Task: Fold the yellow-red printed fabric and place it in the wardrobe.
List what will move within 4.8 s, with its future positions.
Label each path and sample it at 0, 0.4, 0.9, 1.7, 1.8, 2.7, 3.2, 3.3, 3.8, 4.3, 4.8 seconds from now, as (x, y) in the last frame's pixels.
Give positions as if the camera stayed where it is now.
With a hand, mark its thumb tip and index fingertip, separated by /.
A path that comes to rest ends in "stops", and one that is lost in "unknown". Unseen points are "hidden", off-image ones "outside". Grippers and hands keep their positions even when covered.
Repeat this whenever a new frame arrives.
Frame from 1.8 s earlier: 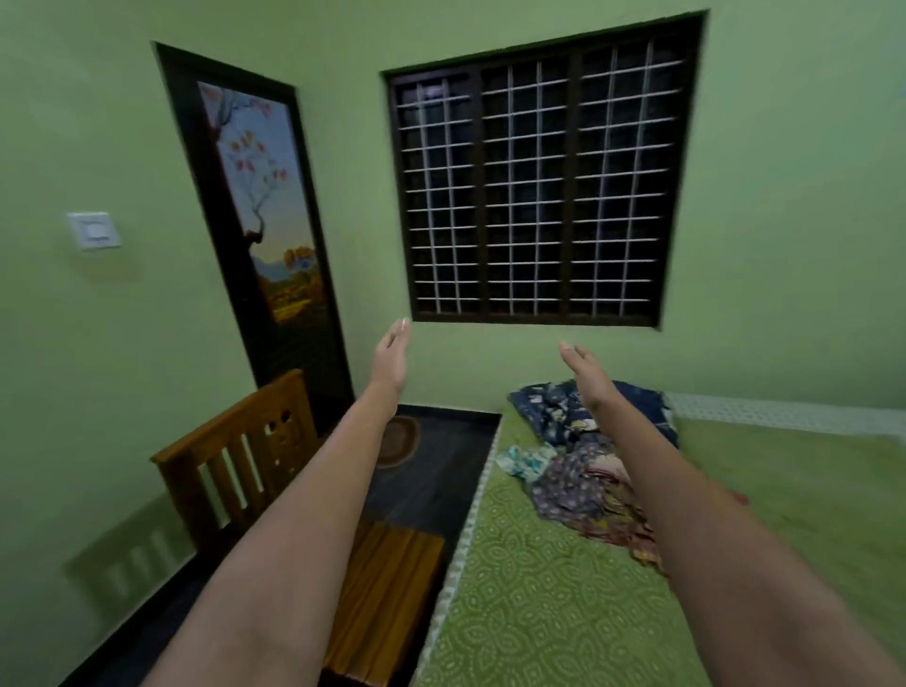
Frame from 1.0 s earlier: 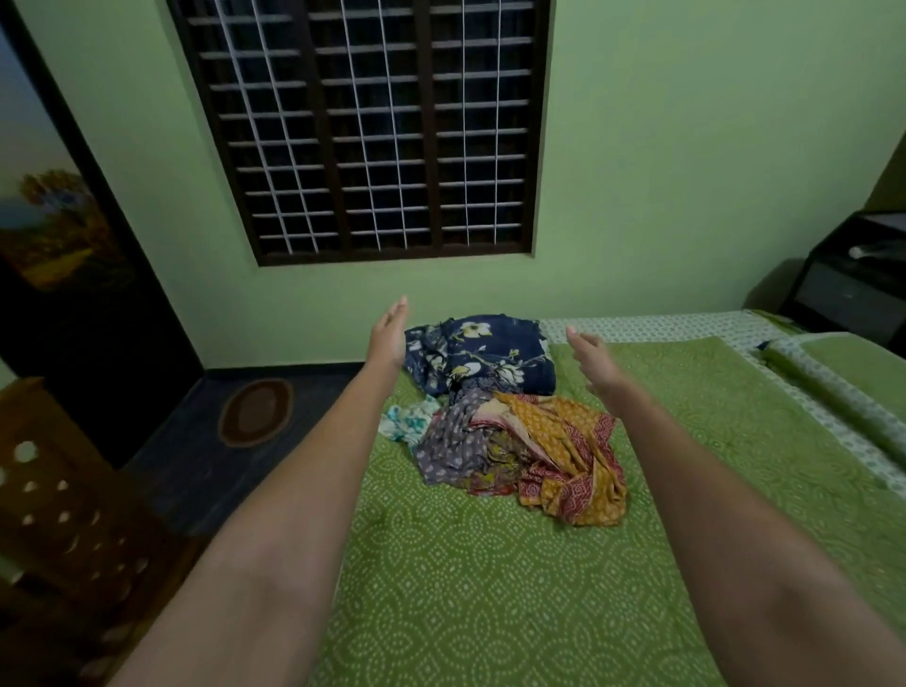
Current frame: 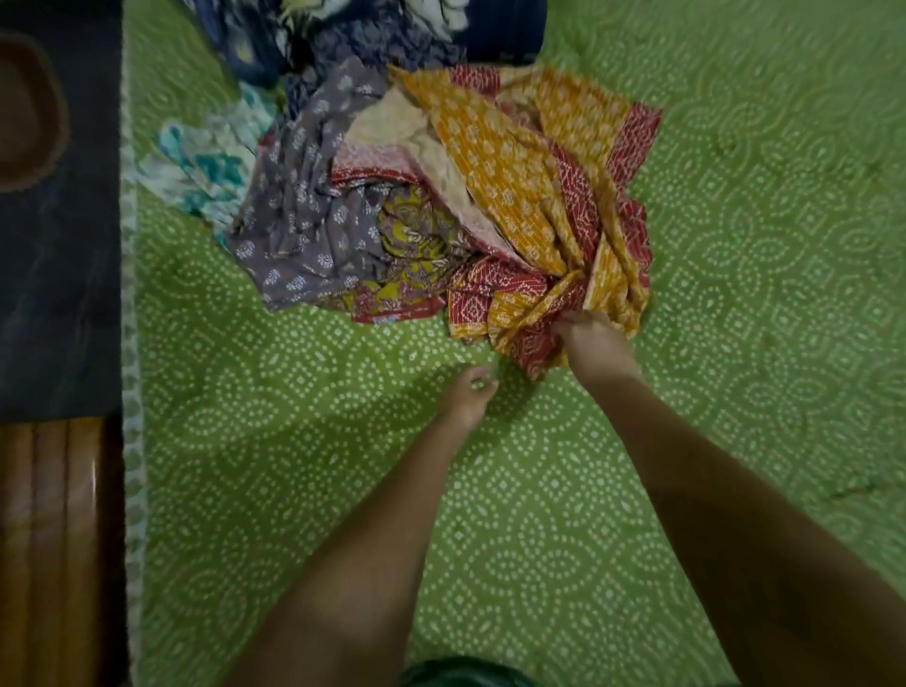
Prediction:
yellow-red printed fabric: (531, 212) (493, 228) outside hidden hidden hidden outside outside hidden outside outside
left hand: (494, 383)/(488, 372) (444, 375)/(435, 334) unknown
right hand: (579, 339)/(555, 327) (453, 275)/(479, 311) unknown

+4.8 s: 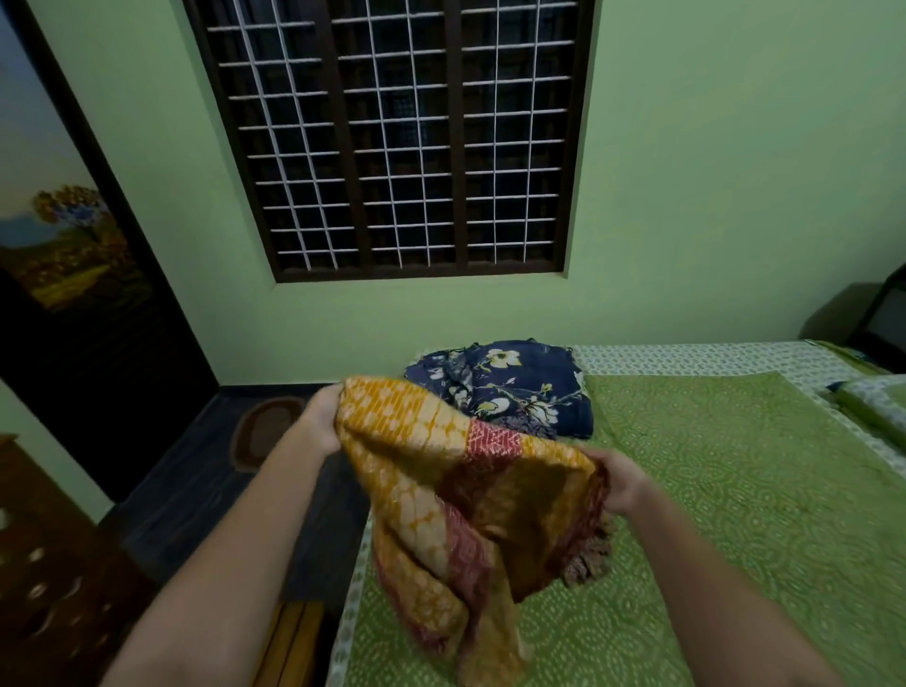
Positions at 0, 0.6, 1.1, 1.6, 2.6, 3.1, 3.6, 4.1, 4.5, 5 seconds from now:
yellow-red printed fabric: (467, 503) (462, 460) (475, 497) (490, 480) (537, 400) (486, 445) (610, 478) outside outside outside
left hand: (356, 385)/(385, 390) (286, 337)/(296, 351) (347, 392)/(353, 402) (344, 332)/(321, 346) (526, 185)/(546, 169) (515, 208)/(513, 219) (564, 316)/(557, 321) (843, 518)/(832, 523) outside (855, 380)/(868, 383)
right hand: (568, 450)/(557, 464) (618, 305)/(613, 325) (606, 382)/(609, 382) (639, 305)/(659, 322) (516, 187)/(524, 178) (514, 324)/(522, 295) (785, 386)/(810, 391) outside outside outside

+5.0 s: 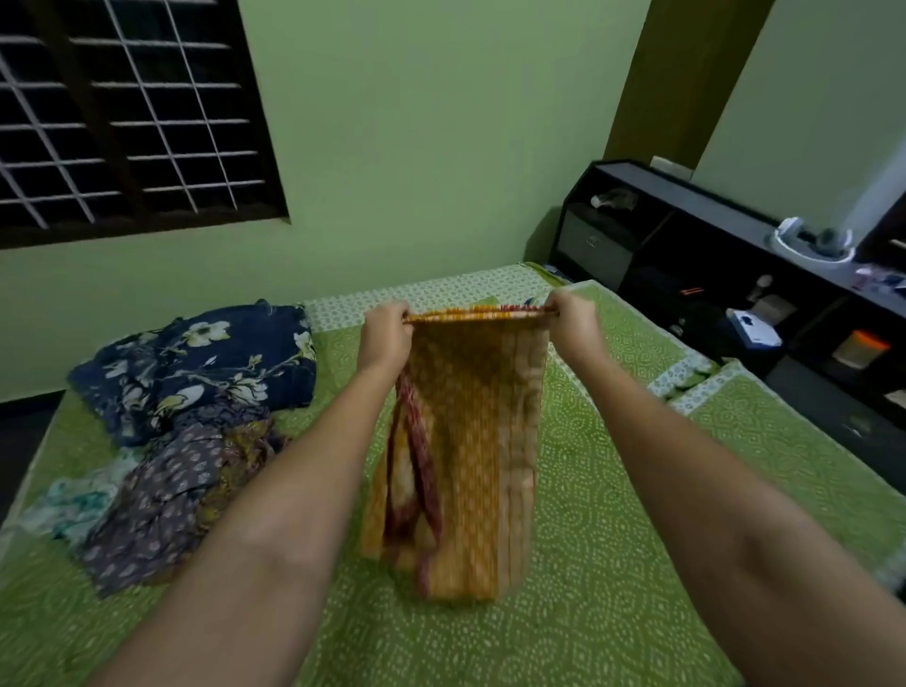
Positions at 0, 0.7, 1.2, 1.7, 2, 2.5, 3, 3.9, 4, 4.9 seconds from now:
yellow-red printed fabric: (467, 450) (462, 451) (470, 479) (473, 570) (472, 560) (472, 560) (472, 560) (462, 566) (465, 569) (448, 558)
left hand: (404, 328)/(410, 329) (432, 569)/(438, 553) (439, 573)/(452, 576) outside (473, 571)/(468, 543) (462, 506)/(451, 485) (463, 676)/(446, 645) (314, 552)/(309, 560) (301, 577)/(287, 589) (347, 494)/(363, 507)
right hand: (565, 323)/(549, 323) (532, 527)/(529, 523) (545, 585)/(542, 584) outside (477, 564)/(476, 537) (477, 504)/(483, 483) (485, 636)/(487, 627) (451, 569)/(461, 566) (426, 572)/(438, 560) (377, 508)/(377, 511)

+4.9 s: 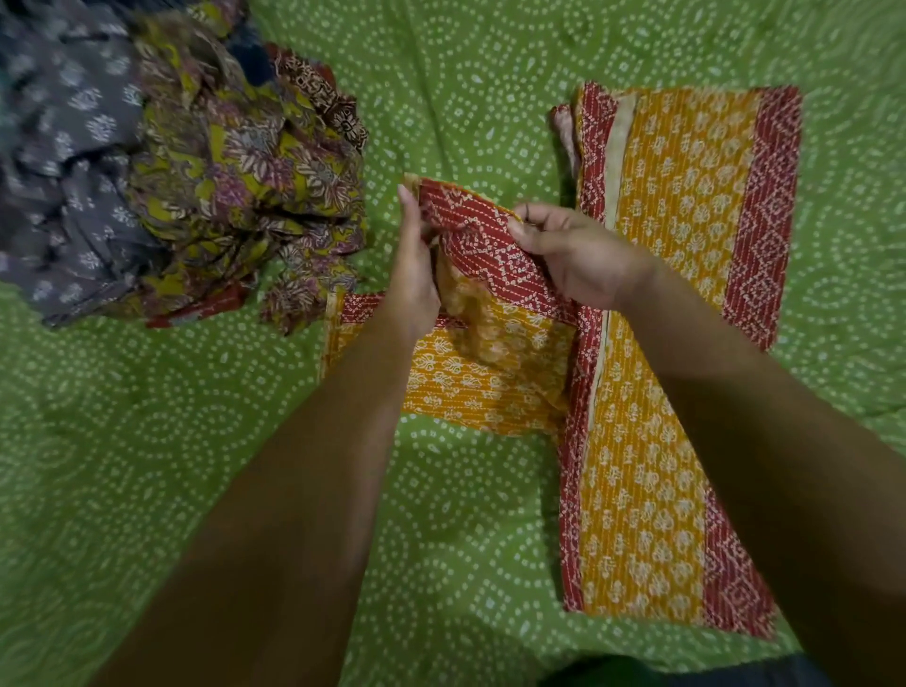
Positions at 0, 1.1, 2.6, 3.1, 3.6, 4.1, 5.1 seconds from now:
yellow-red printed fabric: (658, 354) (654, 352) (647, 346) (652, 340) (634, 343) (665, 268) (633, 347)
left hand: (426, 192)/(461, 222) (348, 325)/(330, 310) (630, 424)/(592, 355) (625, 439)/(602, 363) (558, 474)/(604, 444) (596, 315)/(615, 327) (541, 435)/(601, 405)
right hand: (502, 231)/(500, 238) (504, 422)/(489, 371) (737, 430)/(728, 431) (754, 386)/(750, 390) (778, 493)/(717, 463) (747, 349)/(718, 361) (775, 449)/(723, 404)

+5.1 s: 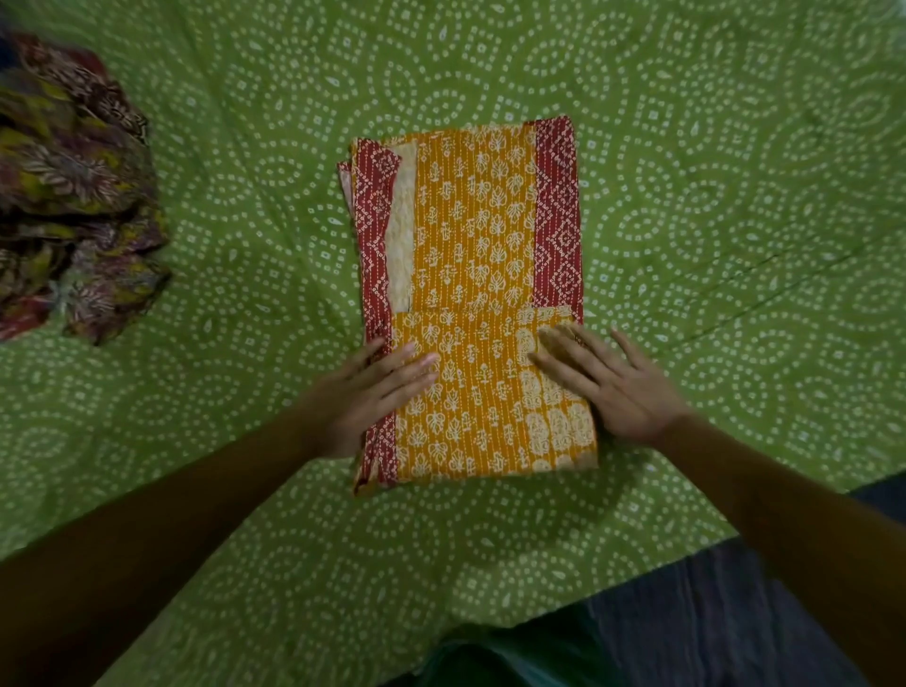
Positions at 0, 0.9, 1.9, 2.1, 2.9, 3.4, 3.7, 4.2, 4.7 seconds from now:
yellow-red printed fabric: (470, 305) (467, 212) (474, 217) (497, 232) hidden hidden hidden hidden hidden
left hand: (367, 406)/(426, 367) (412, 254)/(397, 210) (390, 167)/(379, 204) (370, 161)/(362, 210) unknown
right hand: (603, 385)/(547, 349) (533, 239)/(555, 207) (561, 176)/(559, 194) (655, 172)/(641, 184) unknown

